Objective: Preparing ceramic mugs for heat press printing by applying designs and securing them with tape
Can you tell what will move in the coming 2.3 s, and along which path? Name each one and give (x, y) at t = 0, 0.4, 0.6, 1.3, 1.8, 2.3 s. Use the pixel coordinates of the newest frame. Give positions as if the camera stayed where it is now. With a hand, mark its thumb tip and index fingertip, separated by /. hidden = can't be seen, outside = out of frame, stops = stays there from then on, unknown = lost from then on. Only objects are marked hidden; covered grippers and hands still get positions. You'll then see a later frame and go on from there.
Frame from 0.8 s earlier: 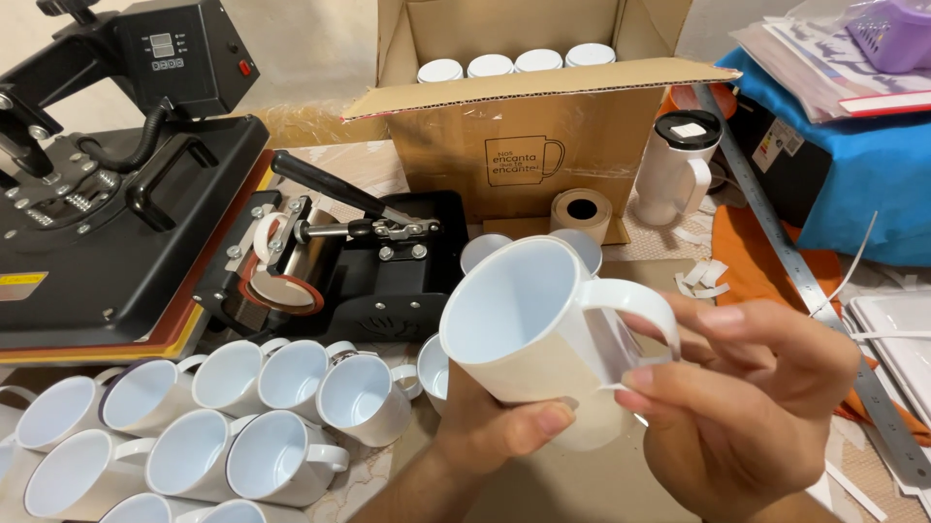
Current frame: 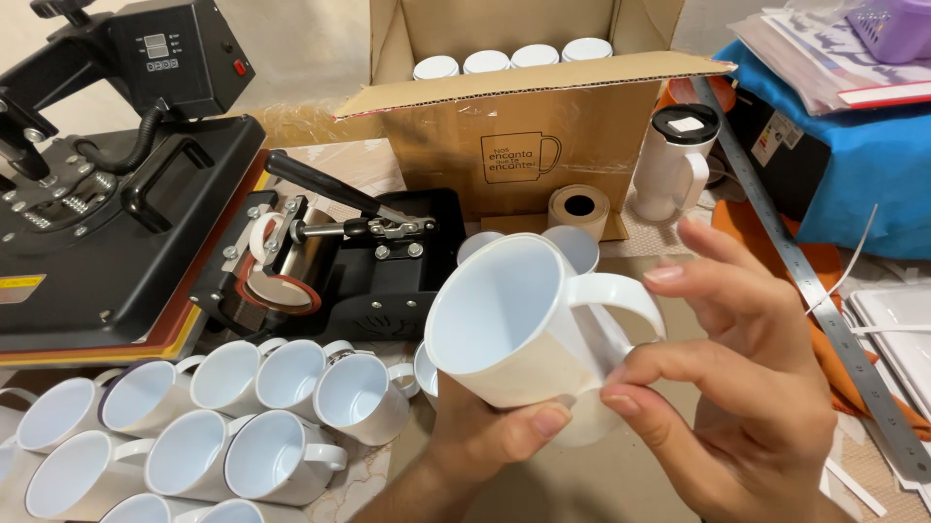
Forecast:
left hand: (554, 408)/(546, 313) (555, 414)/(540, 311) (557, 415)/(544, 310) (569, 428)/(540, 318) (576, 400)/(547, 291) (559, 410)/(523, 272)
right hand: (616, 379)/(620, 377) (618, 374)/(624, 366) (614, 370)/(623, 362) (643, 357)/(652, 277) (601, 388)/(631, 287) (629, 390)/(641, 272)

